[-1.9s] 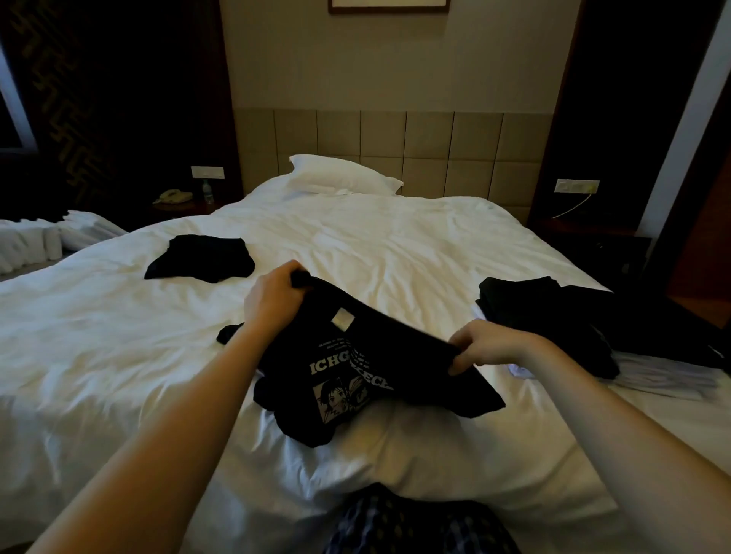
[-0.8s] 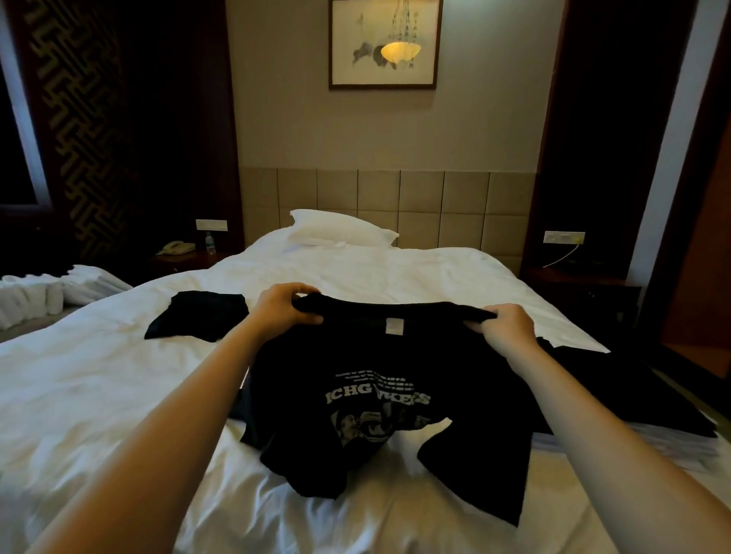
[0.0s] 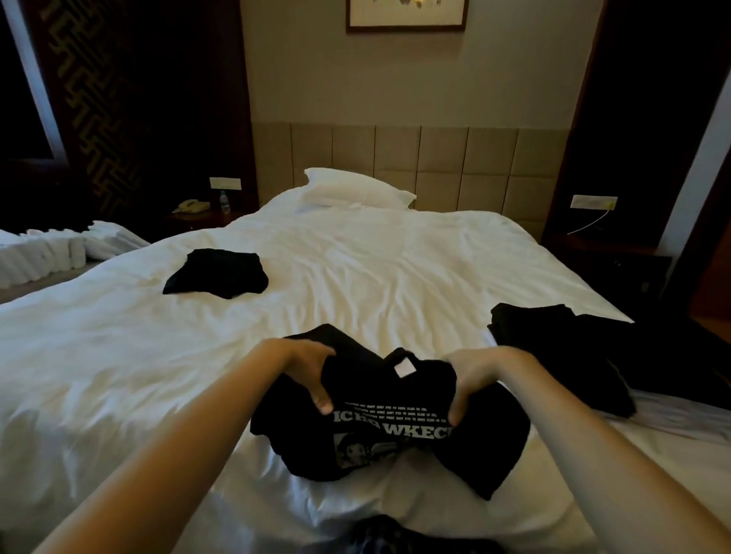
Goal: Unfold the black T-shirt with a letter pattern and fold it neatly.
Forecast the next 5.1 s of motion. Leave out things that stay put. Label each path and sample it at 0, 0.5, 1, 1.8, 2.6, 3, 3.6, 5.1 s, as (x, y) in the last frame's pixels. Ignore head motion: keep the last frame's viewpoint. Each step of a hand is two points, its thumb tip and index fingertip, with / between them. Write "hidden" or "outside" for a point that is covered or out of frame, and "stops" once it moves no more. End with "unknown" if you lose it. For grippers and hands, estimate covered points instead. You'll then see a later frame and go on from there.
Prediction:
black T-shirt with letter print: (386, 414) (345, 415) (367, 442) (377, 423) (368, 398) (363, 388) (370, 373) (364, 366)
left hand: (330, 407)/(334, 356) (345, 457)/(334, 421) (315, 466)/(324, 477) (315, 323)/(322, 320) (300, 314)/(300, 317) (317, 300)/(306, 303) (358, 296)/(360, 284) (328, 409)/(310, 395)
right hand: (449, 419)/(445, 399) (397, 433)/(394, 420) (408, 450)/(419, 456) (417, 341)/(413, 334) (417, 314)/(425, 320) (422, 306)/(424, 310) (427, 319)/(445, 314) (395, 419)/(391, 418)

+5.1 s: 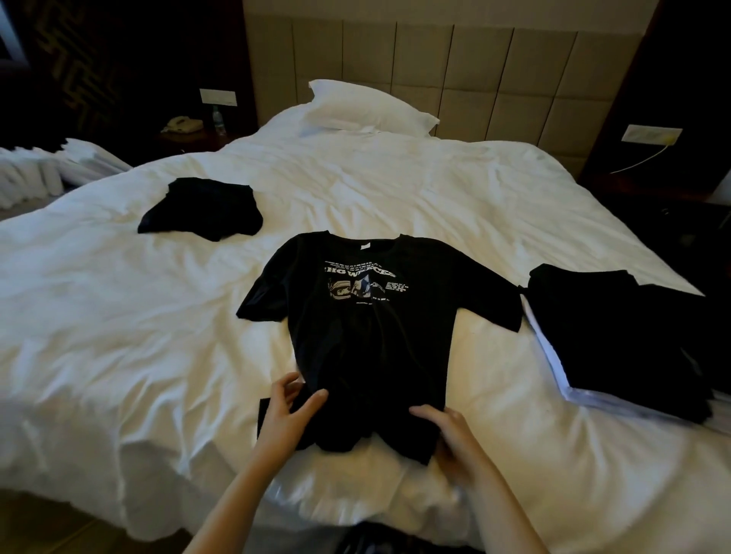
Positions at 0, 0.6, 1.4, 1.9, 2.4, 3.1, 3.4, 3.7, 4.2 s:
black T-shirt with letter print: (371, 337) (370, 346) (378, 374) (359, 378) (349, 387) (347, 391) (344, 390) (344, 390) (356, 359)
left hand: (324, 395)/(304, 373) (318, 453)/(315, 434) (365, 444)/(336, 420) (217, 450)/(210, 435) (165, 470)/(171, 461) (163, 514)/(160, 492) (162, 463)/(152, 437) (206, 371)/(219, 364) (272, 304)/(277, 314)
right hand: (406, 411)/(401, 407) (420, 442)/(414, 426) (431, 482)/(428, 474) (448, 495)/(455, 489) (458, 504)/(458, 500) (478, 544)/(503, 516) (384, 440)/(381, 416) (332, 374)/(325, 359) (324, 341)/(317, 330)

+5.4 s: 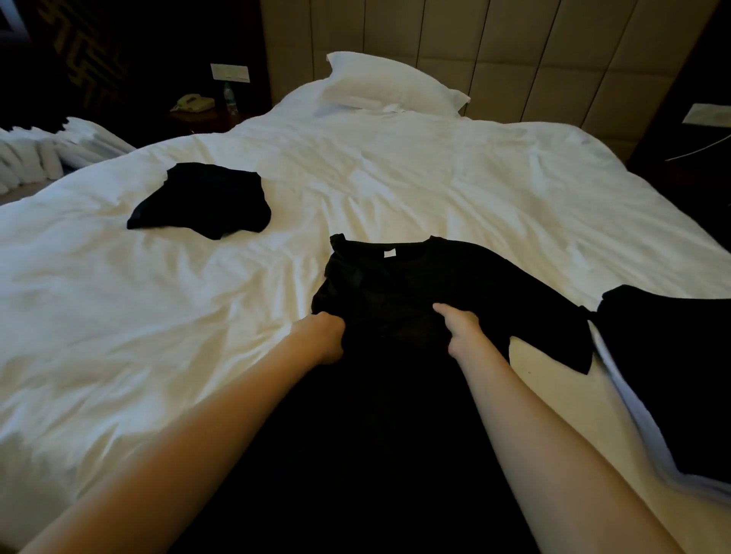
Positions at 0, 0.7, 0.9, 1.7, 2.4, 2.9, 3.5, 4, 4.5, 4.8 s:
black T-shirt with letter print: (388, 377) (428, 361) (432, 357) (445, 343) (434, 361) (439, 384) (448, 436) (455, 433) (454, 353) (443, 348)
left hand: (336, 340)/(331, 339) (430, 267)/(436, 263) (421, 279)/(429, 269) (490, 247)/(484, 242) (516, 317)/(503, 289) (499, 362)/(482, 311) (438, 455)/(417, 430) (487, 383)/(481, 366) (482, 276)/(482, 281) (419, 239)/(440, 260)
right hand: (427, 300)/(443, 309) (499, 299)/(509, 312) (504, 302)/(514, 304) (590, 284)/(597, 277) (558, 329)/(586, 297) (551, 344)/(548, 319) (496, 405)/(482, 407) (540, 354)/(531, 364) (532, 290)/(534, 298) (430, 304)/(433, 267)

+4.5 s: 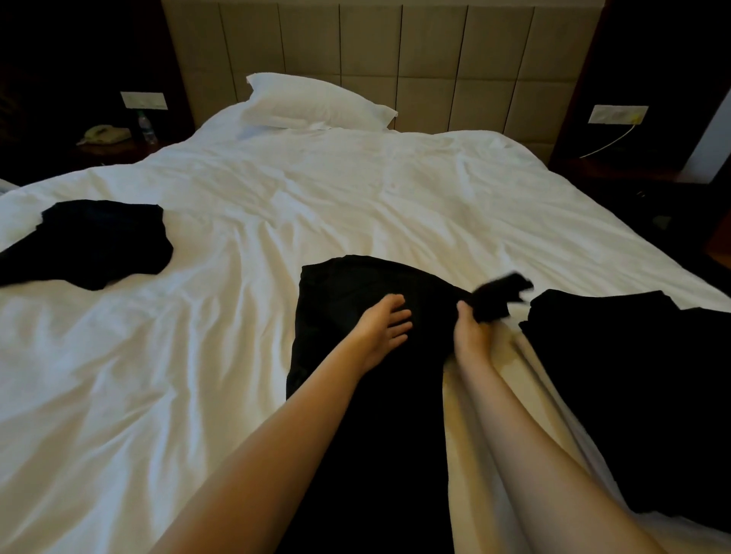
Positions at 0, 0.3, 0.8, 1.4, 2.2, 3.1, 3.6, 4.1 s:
black T-shirt with letter print: (377, 394) (365, 390) (358, 385) (360, 365) (359, 398) (353, 518) outside outside
left hand: (401, 298)/(406, 303) (330, 264)/(359, 283) (330, 306)/(292, 267) (331, 275)/(322, 256) (324, 356)/(322, 349) (277, 536)/(249, 506) outside outside
right hand: (459, 306)/(464, 313) (347, 339)/(350, 293) (395, 303)/(410, 289) (399, 282)/(405, 275) (410, 368)/(415, 355) outside outside outside

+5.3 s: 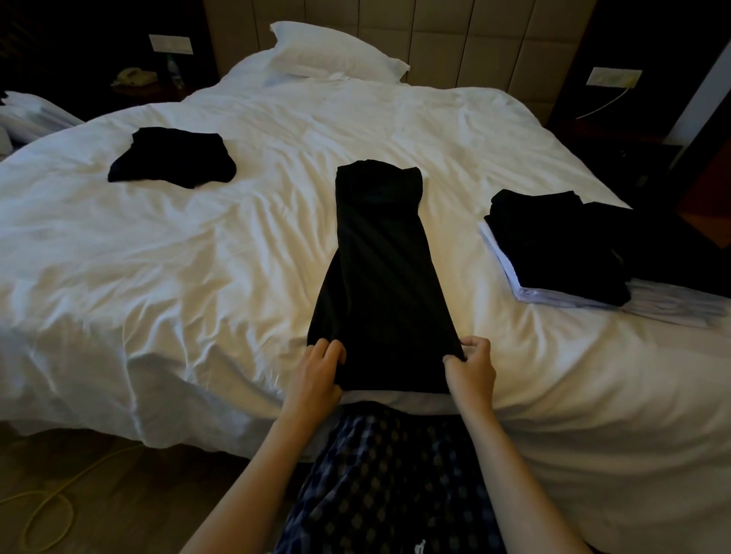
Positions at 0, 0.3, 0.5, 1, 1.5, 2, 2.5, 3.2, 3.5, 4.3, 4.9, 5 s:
left hand: (326, 388)/(340, 364) (308, 394)/(316, 372) (309, 365)/(310, 334) (314, 396)/(323, 357) (319, 388)/(328, 377) (291, 355)/(303, 352) (333, 364)/(350, 369) (336, 305)/(331, 320) (333, 308)/(342, 326) (320, 355)/(301, 334) (311, 373)/(335, 362) (312, 366)/(332, 358)
right hand: (452, 357)/(458, 340) (440, 360)/(448, 348) (432, 347)/(440, 350) (442, 336)/(441, 337) (461, 340)/(461, 341) (434, 350)/(430, 354) (438, 342)/(431, 336) (439, 363)/(443, 357) (436, 370)/(439, 365) (447, 373)/(461, 346) (463, 370)/(439, 363) (448, 364)/(438, 358)

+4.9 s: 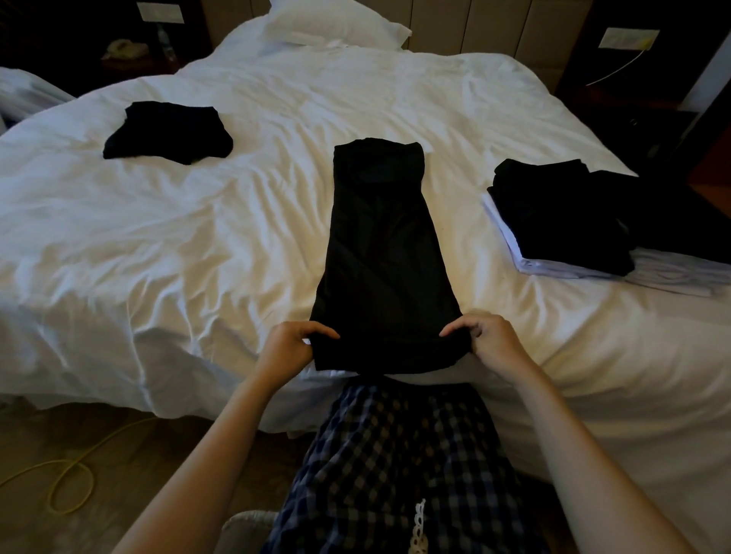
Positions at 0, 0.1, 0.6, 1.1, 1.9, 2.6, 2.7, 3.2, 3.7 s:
black T-shirt with letter print: (384, 260) (384, 259) (384, 233) (383, 230) (382, 241) (382, 246) (382, 246) (383, 245) (382, 265)
left hand: (313, 344)/(336, 333) (314, 338)/(333, 330) (330, 272)/(334, 285) (320, 266)/(321, 291) (334, 294)/(322, 301) (351, 289)/(342, 272) (351, 289)/(340, 277) (333, 276)/(303, 277) (328, 333)/(311, 332)
right hand: (463, 340)/(439, 333) (448, 334)/(439, 327) (446, 267)/(442, 271) (450, 272)/(450, 288) (435, 312)/(442, 310) (421, 291)/(426, 285) (423, 289)/(427, 288) (428, 287)/(448, 290) (429, 328)/(450, 323)

